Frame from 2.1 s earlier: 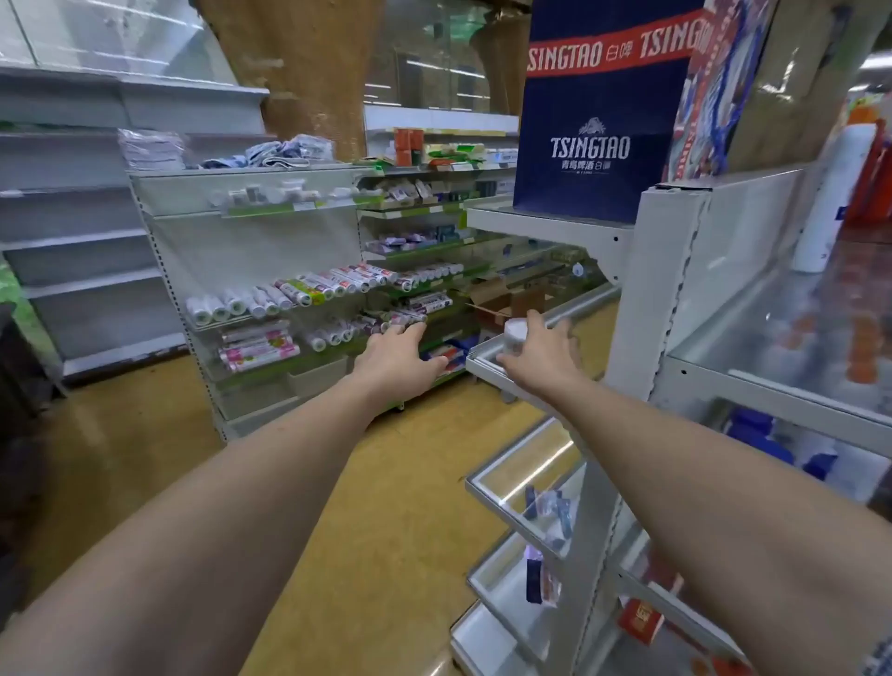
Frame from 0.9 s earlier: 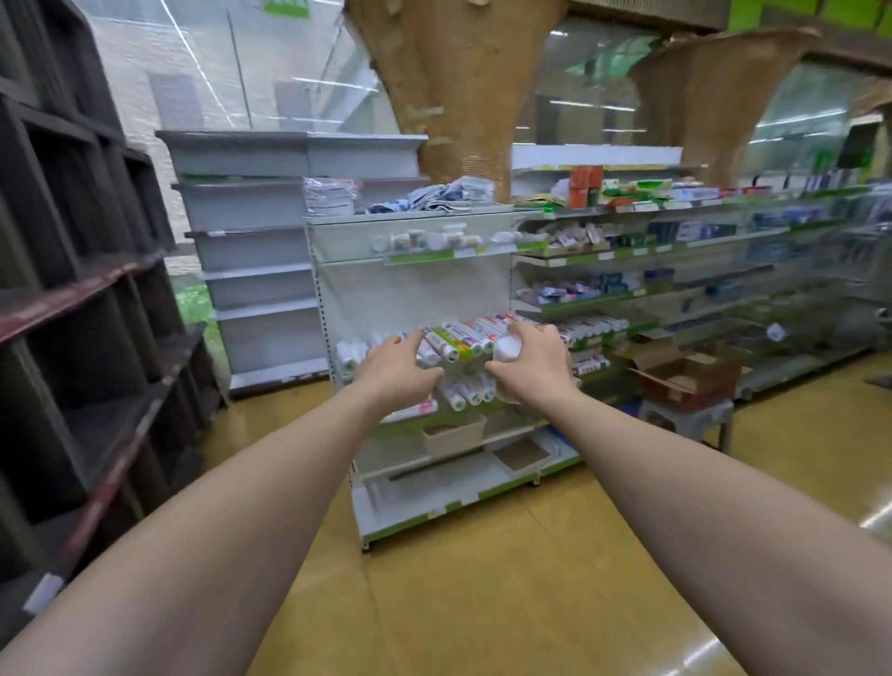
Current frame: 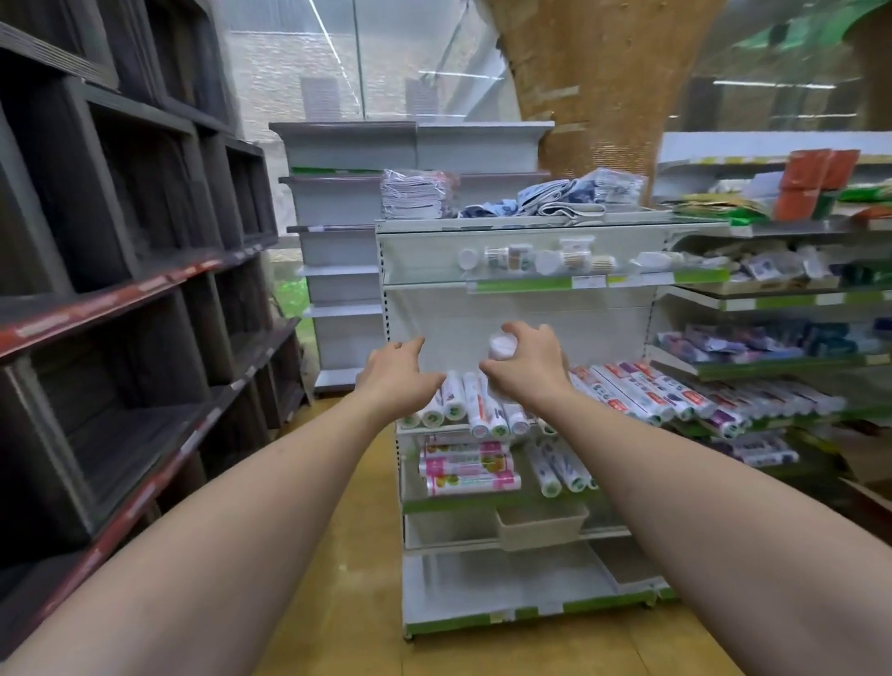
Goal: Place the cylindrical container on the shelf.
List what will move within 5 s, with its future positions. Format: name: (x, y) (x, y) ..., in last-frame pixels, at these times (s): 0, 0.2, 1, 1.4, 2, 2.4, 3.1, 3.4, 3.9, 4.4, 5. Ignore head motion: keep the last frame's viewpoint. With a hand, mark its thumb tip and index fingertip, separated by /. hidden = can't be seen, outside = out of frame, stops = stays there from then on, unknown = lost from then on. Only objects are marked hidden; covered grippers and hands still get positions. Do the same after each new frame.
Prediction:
cylindrical cotton swab container: (502, 347) (483, 327) (442, 264) (438, 256) (429, 255) (422, 257) (414, 258) (415, 258) (403, 257) stops
left hand: (440, 371)/(417, 333) (433, 348)/(411, 316) (409, 277)/(395, 261) (409, 263)/(395, 251) (404, 262)/(390, 252) (398, 260)/(387, 251) (389, 258)/(380, 247) (385, 259)/(375, 250) (382, 261)/(371, 252) (375, 264)/(365, 256) (384, 258)/(376, 247)
right hand: (485, 361)/(502, 326) (468, 339)/(483, 312) (432, 271)/(444, 255) (429, 261)/(439, 247) (419, 259)/(435, 242) (406, 263)/(431, 249) (405, 261)/(417, 254) (407, 259)/(413, 247) (398, 256)/(408, 256) (396, 256)/(404, 260) (409, 252)/(419, 259)

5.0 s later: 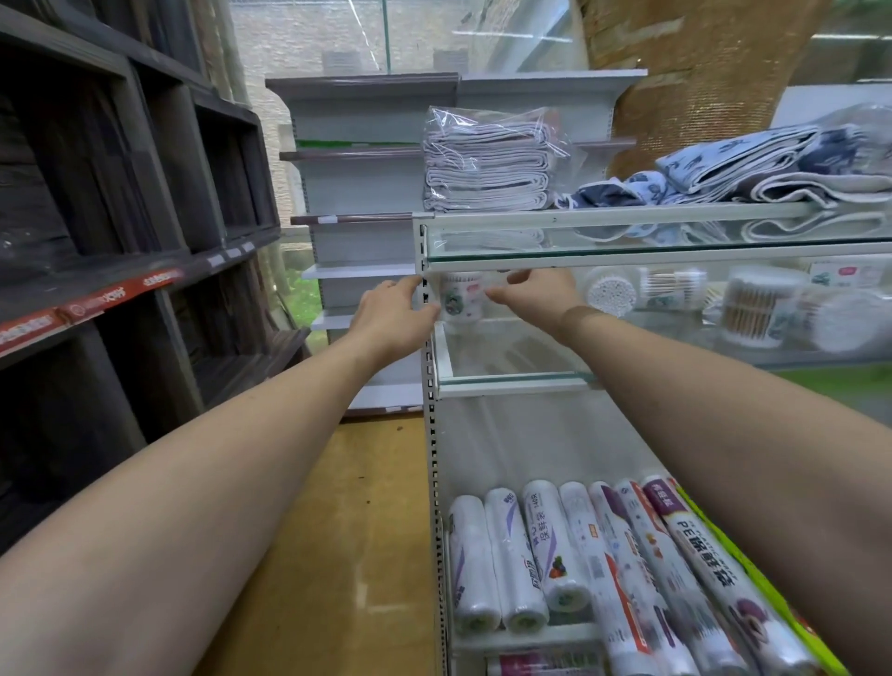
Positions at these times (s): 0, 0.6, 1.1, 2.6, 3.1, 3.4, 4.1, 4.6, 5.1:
cylindrical cotton swab container: (610, 294) (610, 294) (610, 294) (602, 290) (575, 300) (572, 297) (565, 294) (554, 290) (579, 282)
left hand: (434, 299)/(417, 271) (562, 291)/(528, 264) (623, 289)/(581, 259) (571, 301)/(579, 304) (573, 281)/(533, 276) (557, 286)/(543, 275) (542, 280)/(530, 273) (515, 280)/(513, 290) (544, 286)/(537, 290)
right hand: (489, 286)/(508, 297) (628, 291)/(628, 272) (643, 291)/(641, 264) (670, 294)/(650, 280) (657, 292)/(635, 274) (658, 288)/(636, 270) (640, 288)/(618, 265) (630, 290)/(610, 270) (646, 290)/(619, 258)

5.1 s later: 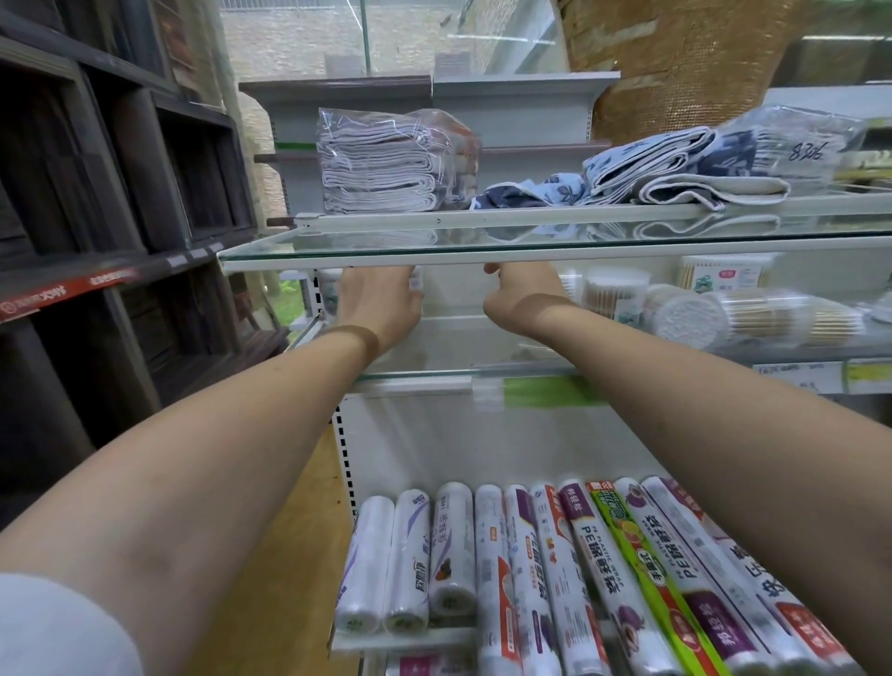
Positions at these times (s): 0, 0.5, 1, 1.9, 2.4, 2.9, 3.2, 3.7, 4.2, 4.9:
cylindrical cotton swab container: (415, 283) (389, 292) stops
cylindrical cotton swab container: (615, 295) (573, 302) (532, 309) (467, 296) (461, 294) (456, 292) (449, 289) (430, 291) stops
cylindrical cotton swab container: (570, 286) (570, 286) (570, 286) (570, 286) (570, 286) (570, 286) (570, 286) (570, 286) (570, 286) (532, 286)
left hand: (411, 287)/(405, 291) (475, 306)/(467, 275) (454, 306)/(444, 273) (389, 302)/(386, 270) (389, 296)/(392, 266) (390, 300)/(390, 270) (383, 295)/(385, 268) (369, 295)/(381, 269) (365, 299)/(373, 273) (403, 302)/(407, 272)
right hand: (503, 291)/(488, 260) (576, 308)/(584, 293) (505, 299)/(532, 267) (469, 302)/(478, 294) (466, 300)/(470, 290) (457, 291)/(462, 287) (448, 289)/(456, 287) (428, 288)/(439, 288) (430, 289)/(448, 291) (536, 305)/(540, 293)

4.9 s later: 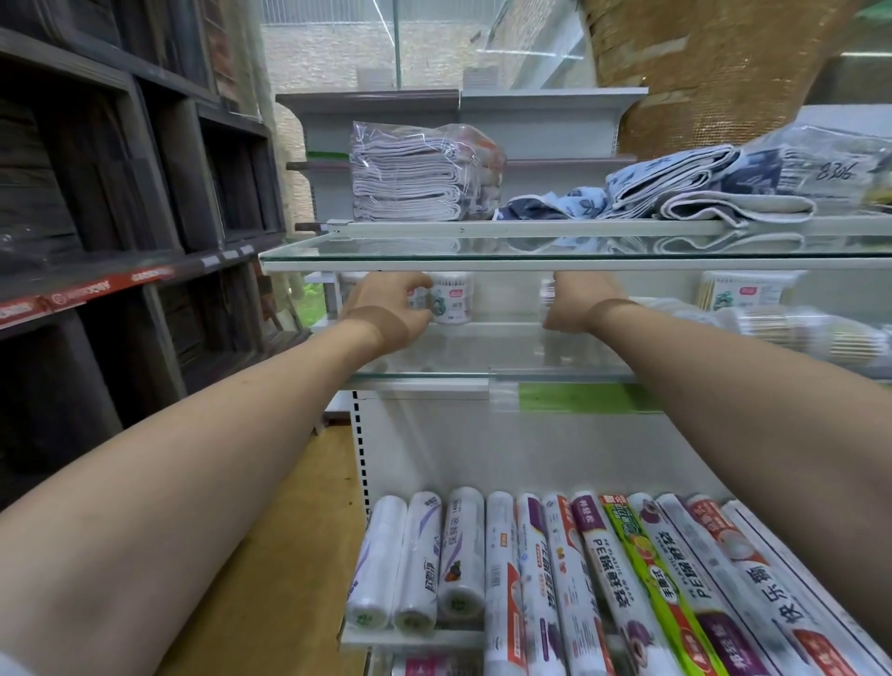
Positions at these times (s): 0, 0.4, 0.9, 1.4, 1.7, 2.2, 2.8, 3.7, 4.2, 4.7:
cylindrical cotton swab container: (551, 295) (554, 303) (515, 300) (497, 307) (487, 310) (419, 311) (363, 304) (351, 300) stops
cylindrical cotton swab container: (680, 311) (680, 311) (680, 311) (680, 311) (680, 311) (680, 311) (680, 311) (680, 311) (680, 311) (630, 332)
left hand: (425, 306)/(430, 278) (410, 310)/(416, 281) (410, 310)/(411, 279) (397, 317)/(399, 280) (383, 317)/(381, 279) (334, 313)/(336, 278) (296, 316)/(298, 280) (307, 315)/(311, 277) (424, 338)/(423, 293) (440, 359)/(437, 309)
right hand: (554, 314)/(558, 303) (572, 308)/(571, 302) (505, 306)/(522, 295) (464, 305)/(505, 277) (491, 338)/(500, 301) (415, 332)/(432, 307) (361, 327)/(381, 307) (361, 315)/(401, 284) (557, 335)/(592, 308) (655, 342)/(664, 310)

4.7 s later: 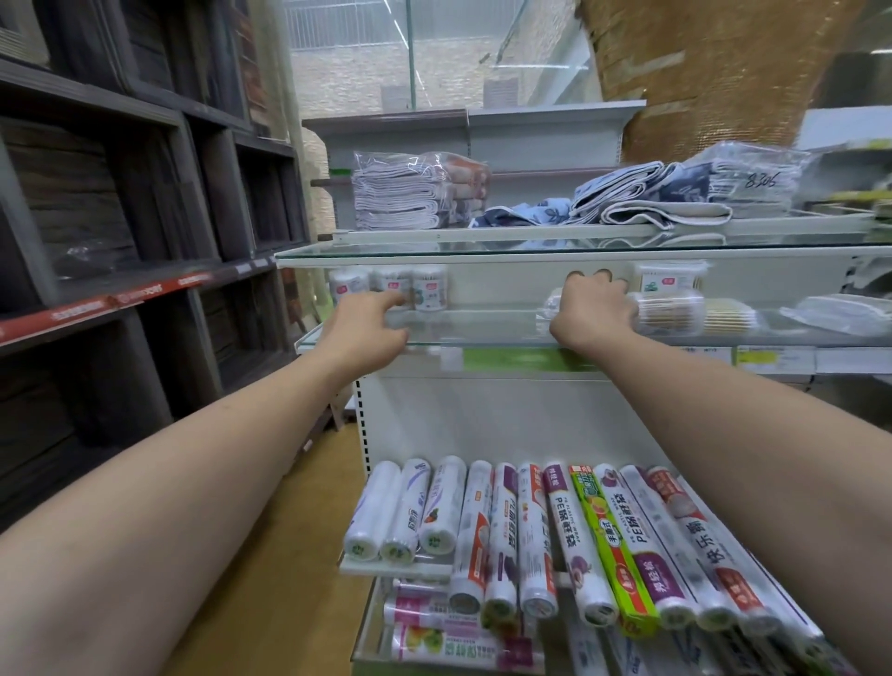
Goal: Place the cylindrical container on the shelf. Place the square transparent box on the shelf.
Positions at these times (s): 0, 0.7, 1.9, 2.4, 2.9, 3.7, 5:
cylindrical cotton swab container: (556, 311) (426, 302) (391, 294) (384, 294) stops
cylindrical cotton swab container: (669, 311) (669, 311) (669, 311) (669, 311) (669, 311) (625, 305) (440, 302)
left hand: (401, 326)/(402, 292) (317, 316)/(323, 294) (314, 300)/(315, 278) (321, 297)/(326, 277) (407, 306)/(414, 285) (474, 318)/(476, 292) (361, 309)/(365, 290)
right hand: (568, 316)/(579, 293) (407, 279)/(431, 276) (381, 304)/(407, 287) (385, 290)/(418, 275) (510, 295)/(540, 279) (618, 316)/(636, 285) (438, 297)/(457, 281)

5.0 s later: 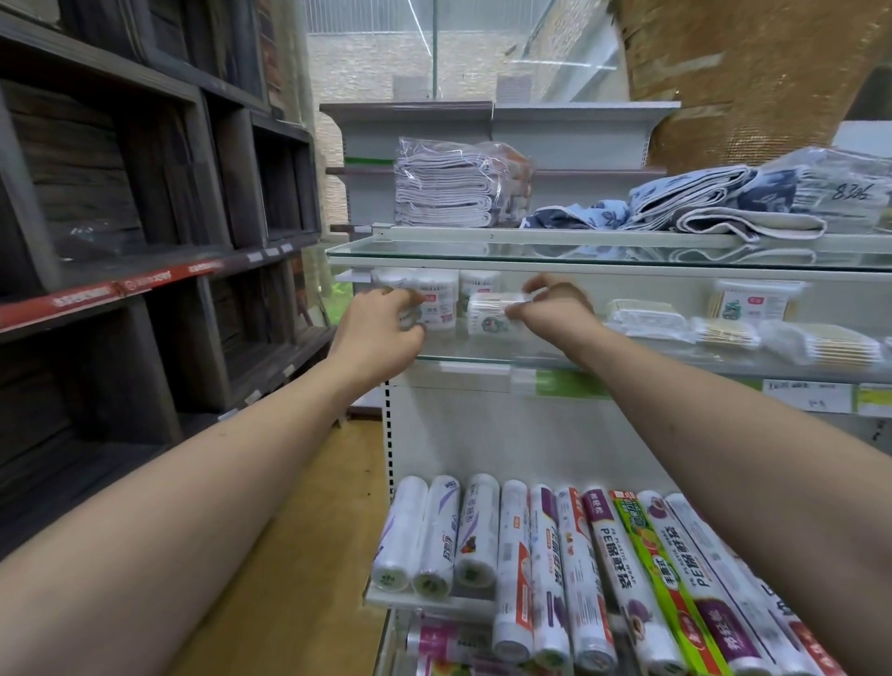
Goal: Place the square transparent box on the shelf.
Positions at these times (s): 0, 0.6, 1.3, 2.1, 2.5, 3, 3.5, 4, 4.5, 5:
cylindrical cotton swab container: (499, 312) (485, 302) (479, 300) (487, 300) stops
square transparent cotton swab box: (648, 319) (648, 319) (648, 319) (648, 319) (648, 319) (648, 319) (648, 319) (648, 319) (643, 318) (618, 307)
left hand: (418, 319)/(421, 296) (406, 315)/(409, 287) (395, 309)/(400, 280) (493, 317)/(501, 290) (659, 321)/(655, 292) (822, 333)/(813, 302) (782, 319)/(776, 292) (665, 305)/(653, 282) (606, 308)/(596, 284) (572, 290)/(544, 282)
right hand: (502, 308)/(522, 290) (479, 298)/(502, 290) (481, 298)/(488, 286) (572, 311)/(585, 276) (735, 334)/(747, 294) outside (852, 318)/(865, 295) (682, 319)/(687, 281) (648, 337)/(641, 298) (627, 283)/(621, 312)

